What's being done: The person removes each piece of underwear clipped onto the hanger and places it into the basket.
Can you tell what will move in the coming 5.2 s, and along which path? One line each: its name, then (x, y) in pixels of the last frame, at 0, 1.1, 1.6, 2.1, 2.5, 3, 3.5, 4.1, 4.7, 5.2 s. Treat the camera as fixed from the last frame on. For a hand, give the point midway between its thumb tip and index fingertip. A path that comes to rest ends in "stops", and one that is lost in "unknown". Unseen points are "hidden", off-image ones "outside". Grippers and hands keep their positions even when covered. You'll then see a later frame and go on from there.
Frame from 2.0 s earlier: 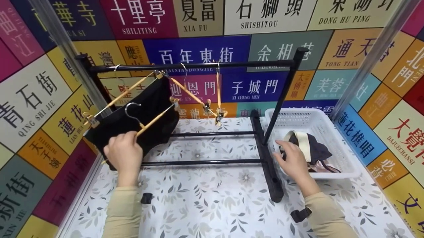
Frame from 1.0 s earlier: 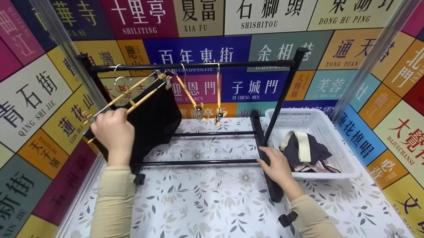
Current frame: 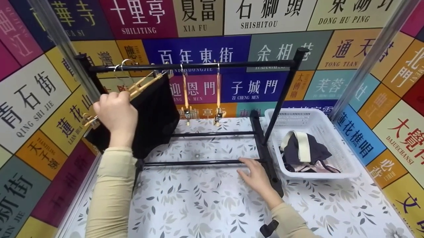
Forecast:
wooden clip hanger: (131, 93) (145, 96) stops
wooden clip hanger: (126, 91) (126, 91) (126, 91) (126, 91) (124, 96) (123, 96) (123, 96) (123, 96) (121, 97) (114, 95)
black underwear: (147, 122) (147, 122) (147, 122) (147, 122) (139, 132) (135, 134) (135, 134) (136, 135) (135, 136) (132, 135)
left hand: (129, 95) (141, 97) (144, 97) (142, 96) (128, 95) (112, 103) (110, 109) (108, 112) (100, 113) (93, 113)
right hand: (243, 161) (236, 157) (233, 147) (230, 147) (228, 151) (224, 156) (222, 160) (218, 159) (213, 153) (205, 149)

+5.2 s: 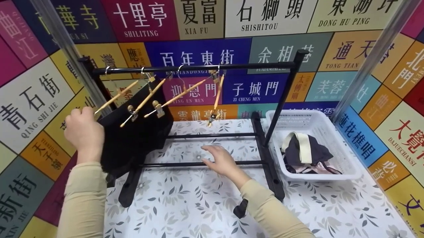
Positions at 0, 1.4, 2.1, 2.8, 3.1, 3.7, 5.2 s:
wooden clip hanger: (117, 97) (148, 131) (171, 154) (183, 160) (194, 158) (213, 152) (219, 157)
black underwear: (134, 136) (151, 152) (165, 168) (177, 174) (189, 172) (206, 170) (215, 171)
left hand: (96, 114) (125, 144) (146, 157) (159, 160) (169, 158) (187, 151) (192, 155)
right hand: (206, 150) (205, 146) (211, 144) (224, 150) (235, 148) (256, 143) (260, 147)

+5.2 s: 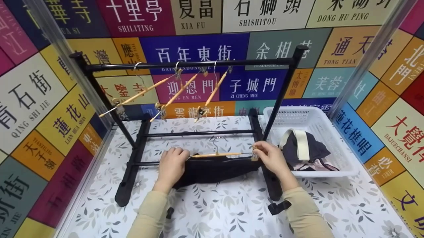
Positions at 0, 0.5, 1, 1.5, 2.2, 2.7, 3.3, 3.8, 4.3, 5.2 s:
wooden clip hanger: (217, 155) (217, 151) (219, 151) (220, 152) (221, 154) (222, 155) (224, 157) (226, 157) (228, 158) (229, 155)
left hand: (189, 153) (189, 151) (191, 150) (191, 151) (195, 152) (196, 152) (197, 154) (195, 153) (196, 153) (196, 147)
right hand: (258, 145) (258, 141) (258, 141) (252, 141) (244, 149) (244, 149) (246, 150) (248, 151) stops

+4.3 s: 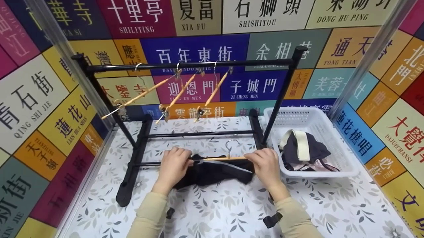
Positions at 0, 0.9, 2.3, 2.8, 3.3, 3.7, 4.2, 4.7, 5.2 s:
wooden clip hanger: (228, 158) (229, 155) (229, 156) (228, 158) (226, 161) (224, 162) (222, 162) (212, 156) (206, 156)
left hand: (196, 154) (196, 148) (197, 150) (203, 152) (209, 157) (207, 159) (204, 160) (194, 159) (188, 159)
right hand: (251, 152) (251, 149) (252, 151) (250, 153) (247, 155) (246, 156) (244, 155) (239, 159) (234, 164)

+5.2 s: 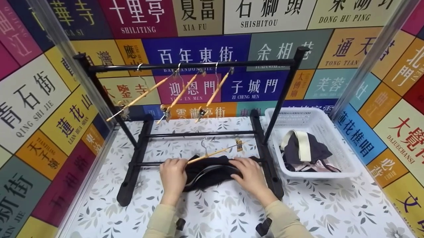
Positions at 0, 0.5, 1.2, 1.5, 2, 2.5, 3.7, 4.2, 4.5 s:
wooden clip hanger: (207, 156) (202, 156) (202, 157) (202, 156) (201, 155) (202, 155) (208, 156) (214, 158) (217, 158)
black underwear: (213, 173) (211, 173) (211, 173) (212, 172) (213, 174) (213, 174) (278, 141) (312, 119) (322, 117)
left hand: (189, 159) (186, 160) (185, 161) (185, 161) (185, 161) (186, 160) (191, 160) (197, 160) (200, 160)
right hand: (235, 164) (232, 169) (234, 171) (236, 172) (241, 175) (244, 166) (301, 112) (342, 86) (357, 80)

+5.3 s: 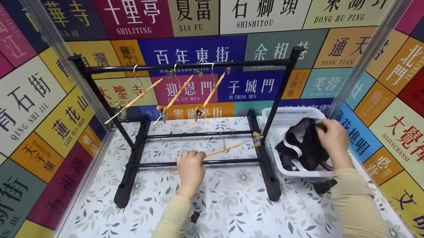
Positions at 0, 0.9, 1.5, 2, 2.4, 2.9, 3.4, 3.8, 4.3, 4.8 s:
wooden clip hanger: (225, 149) (234, 130) (232, 116) (222, 105) (219, 105) (227, 96) (230, 92) (230, 90) (231, 87) (232, 91)
black underwear: (306, 144) (298, 148) (297, 148) (297, 148) (297, 148) (298, 148) (297, 147) (299, 147) (303, 146) (304, 146)
left hand: (205, 154) (212, 137) (211, 124) (203, 115) (201, 115) (207, 107) (208, 101) (207, 100) (212, 96) (215, 101)
right hand: (320, 121) (307, 145) stops

